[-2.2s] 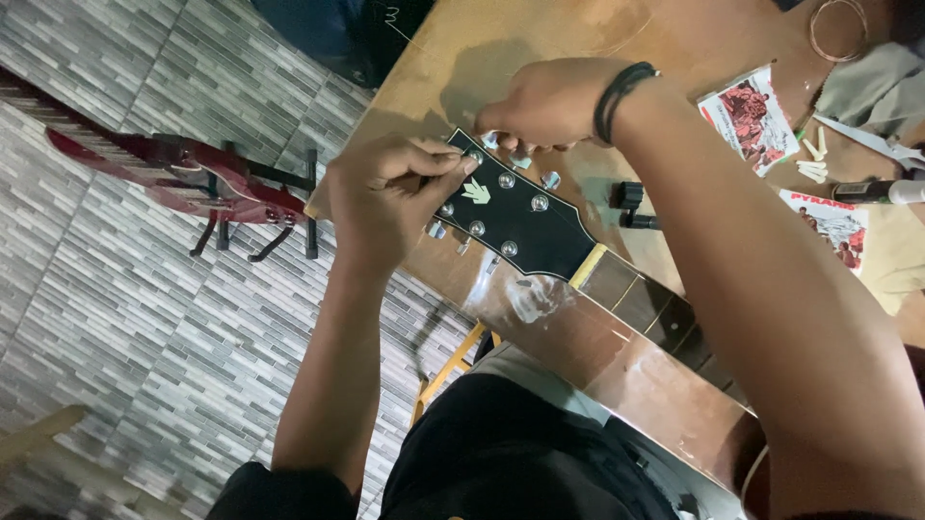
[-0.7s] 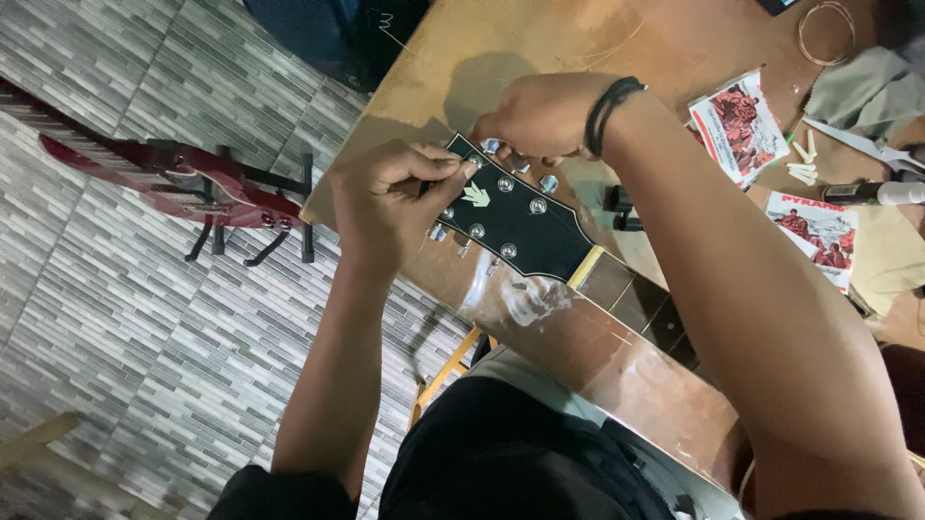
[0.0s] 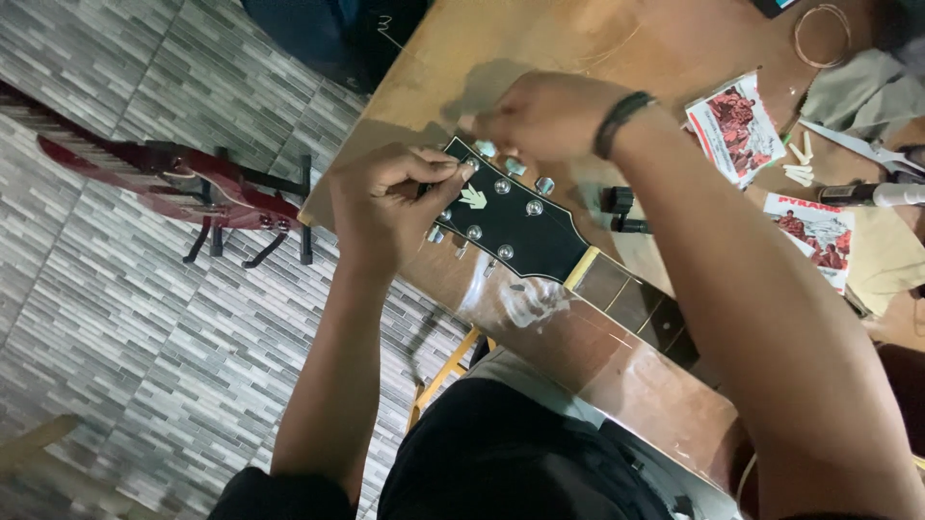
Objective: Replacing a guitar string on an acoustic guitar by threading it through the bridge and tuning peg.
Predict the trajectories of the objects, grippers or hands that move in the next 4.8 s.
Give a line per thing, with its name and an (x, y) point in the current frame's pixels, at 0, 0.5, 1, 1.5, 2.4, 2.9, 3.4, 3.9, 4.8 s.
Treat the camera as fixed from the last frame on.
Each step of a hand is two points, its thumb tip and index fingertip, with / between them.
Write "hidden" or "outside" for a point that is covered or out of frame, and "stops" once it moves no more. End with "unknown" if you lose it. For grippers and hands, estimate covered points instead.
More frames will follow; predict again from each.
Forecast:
thin metal guitar string: hidden hidden hidden hidden (491, 213) (520, 230) (544, 250) (548, 259) (607, 287)
left hand: (467, 172)/(449, 175) (466, 172)/(448, 172) (467, 171)/(450, 172) (466, 171)/(449, 175) (464, 173)/(456, 157) (466, 176)/(456, 169) (466, 174)/(453, 181) (467, 179)/(450, 185) (454, 188)/(450, 157)
right hand: (470, 113)/(517, 161) (473, 131)/(519, 167) (459, 129)/(503, 155) (475, 130)/(522, 161) (515, 235)/(495, 214) (550, 254)/(537, 243) (578, 288)/(580, 265) (584, 293)/(593, 283) (622, 287)/(630, 290)

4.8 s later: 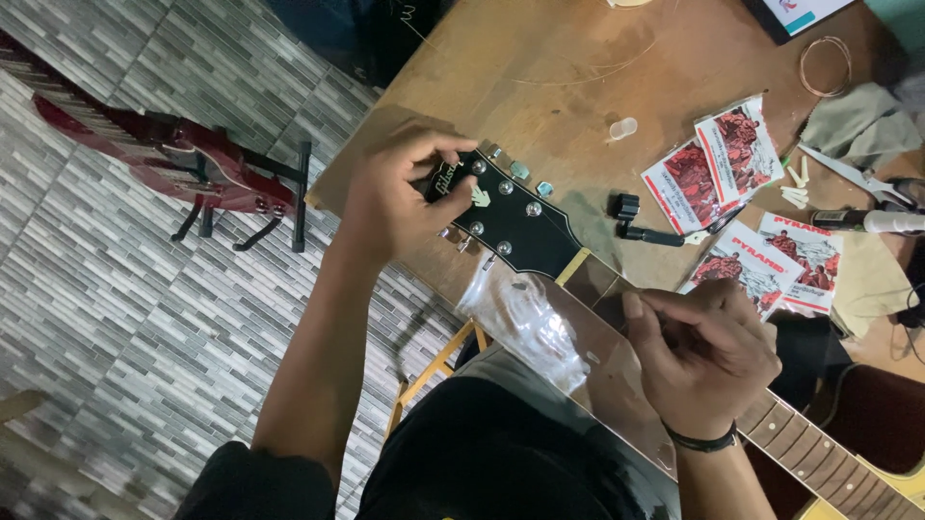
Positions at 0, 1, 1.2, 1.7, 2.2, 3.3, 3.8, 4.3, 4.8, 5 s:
thin metal guitar string: (619, 289) (485, 259) (467, 260) (395, 206) (425, 216) (398, 173) (428, 218) (388, 163) (457, 169) (465, 178)
left hand: (474, 181)/(474, 150) (365, 151)/(427, 164) (328, 144)/(374, 194) (372, 209)/(407, 256) (409, 221)/(424, 253) (366, 156)/(378, 167) (416, 220)/(426, 223) (384, 179)/(394, 186) (447, 174)/(450, 183) (455, 174)/(456, 178)
right hand: (634, 290)/(642, 293) (512, 269)/(514, 265) (489, 276)/(495, 271) (405, 216)/(403, 195) (440, 218)/(443, 260) (405, 176)/(392, 206) (440, 217)/(458, 220) (396, 304)/(401, 262) (503, 305)/(511, 290) (512, 305)/(521, 292)

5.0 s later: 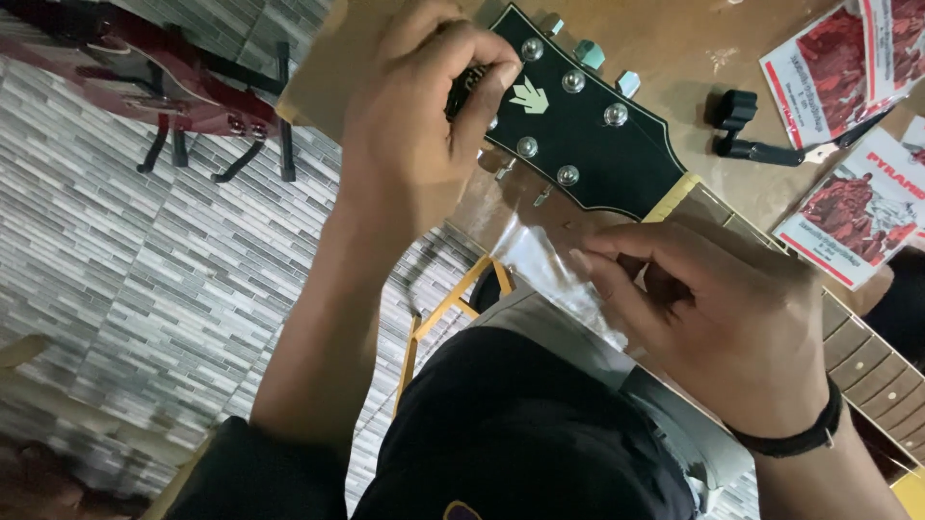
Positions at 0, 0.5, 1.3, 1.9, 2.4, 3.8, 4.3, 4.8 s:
thin metal guitar string: (522, 66) (528, 60) (543, 50) (551, 49) (548, 57) (551, 66) (549, 63) (548, 52)
left hand: (508, 59)/(506, 69) (519, 58)/(515, 76) (535, 48)/(530, 57) (539, 44)/(538, 50) (537, 59)/(537, 62) (541, 70)/(544, 74) (541, 69)/(542, 75) (540, 56)/(542, 73)

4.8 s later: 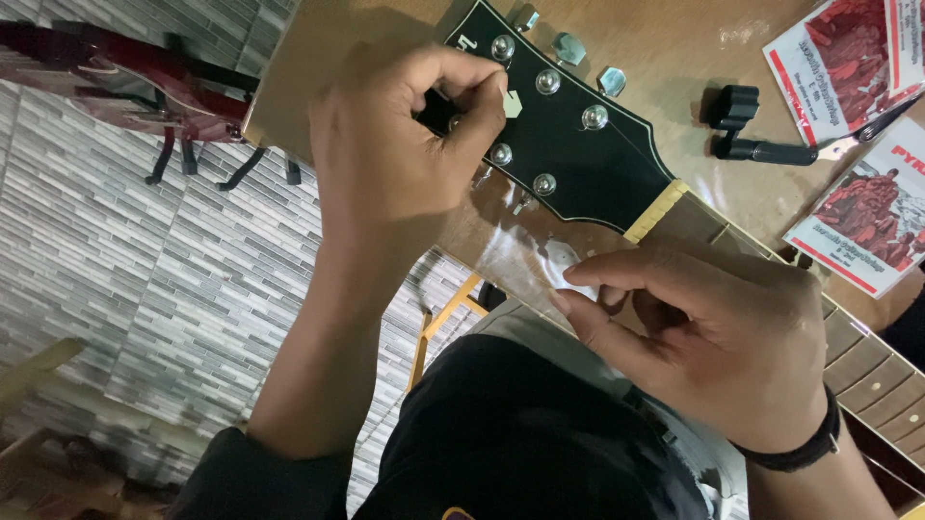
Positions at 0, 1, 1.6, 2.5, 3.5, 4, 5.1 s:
thin metal guitar string: (507, 71) (513, 66) (509, 46) (533, 34) (546, 42) (525, 31) outside
chrome tuning peg: (526, 19) (526, 19) (526, 19) (526, 19) outside outside outside
left hand: (499, 75)/(502, 93) (508, 69)/(494, 107) (514, 53)/(488, 17) (530, 42)/(490, 57) (548, 57)/(504, 61) (511, 37)/(526, 63) (504, 73)/(481, 133)
right hand: (566, 289)/(578, 277) (570, 292)/(582, 280) (572, 295)/(585, 275) outside/(642, 22) outside outside outside

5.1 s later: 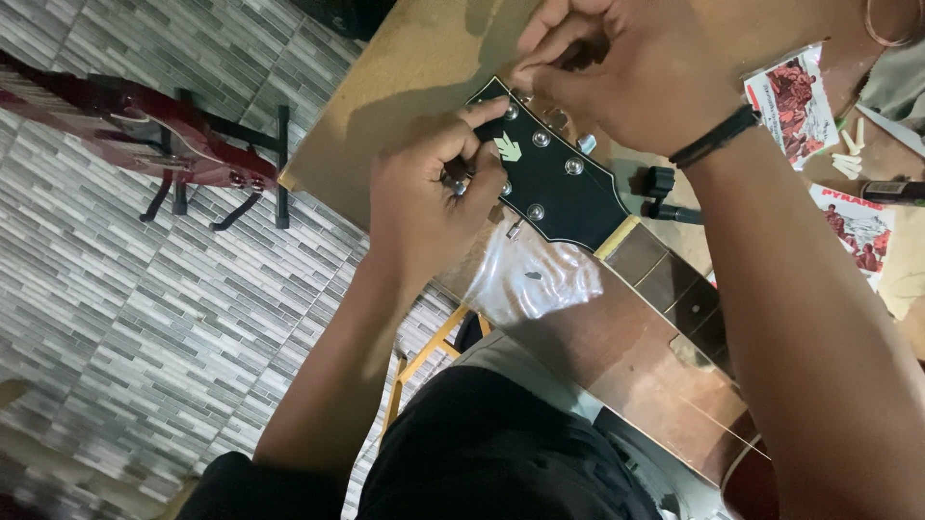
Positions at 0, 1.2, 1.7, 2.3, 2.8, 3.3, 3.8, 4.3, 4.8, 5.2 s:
thin metal guitar string: (515, 95) (490, 128) (504, 119) (520, 112) (537, 120) (543, 135) (558, 83) (506, 84) (487, 88) (484, 121)
left hand: (488, 148)/(470, 188) (464, 160)/(494, 162) (501, 138)/(499, 122) (496, 118)/(494, 117) (490, 110)/(491, 111) (489, 108)/(492, 111) (491, 103)/(492, 103) (484, 102)/(487, 105) (482, 105)/(471, 108) (479, 103)/(472, 109)
right hand: (515, 78)/(526, 57) (502, 125)/(498, 121) (505, 130)/(511, 130) (540, 96)/(532, 116) (562, 124)/(574, 124) (575, 155)/(567, 154) (582, 83)/(593, 89) (520, 68)/(527, 73) (491, 77)/(517, 90) (499, 142)/(498, 139)

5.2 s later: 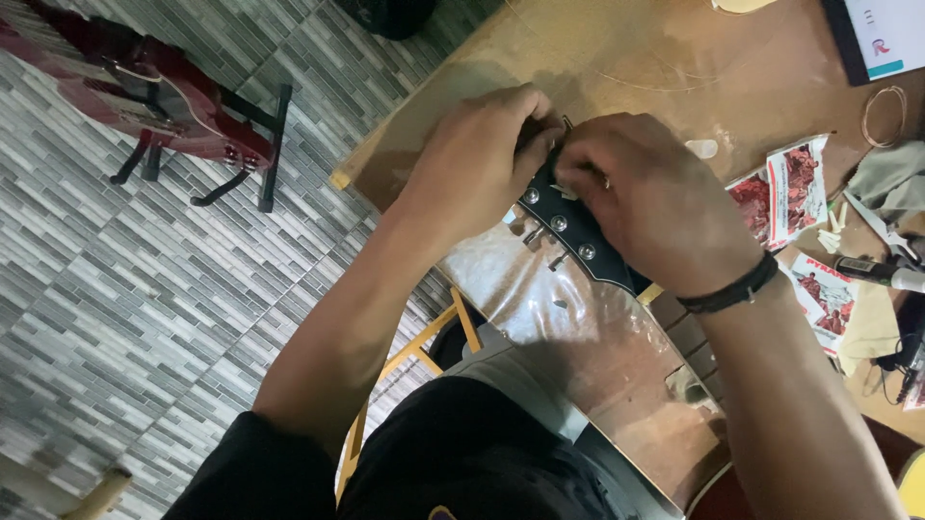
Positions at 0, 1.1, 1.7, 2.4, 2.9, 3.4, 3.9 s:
thin metal guitar string: (558, 152) (606, 139) (586, 118) (576, 114) (585, 119) (575, 148) (572, 147)
left hand: (556, 134)/(547, 138) (557, 133)/(556, 132) (554, 133)/(553, 133) (567, 142)/(562, 131) (567, 144)/(578, 140) (535, 169)/(557, 157) (531, 181)/(558, 158)
right hand: (570, 174)/(569, 171) (630, 135)/(634, 139) (599, 109)/(604, 115) (582, 106)/(593, 112) (592, 107)/(599, 118) (584, 146)/(587, 147) (583, 152)/(584, 150)

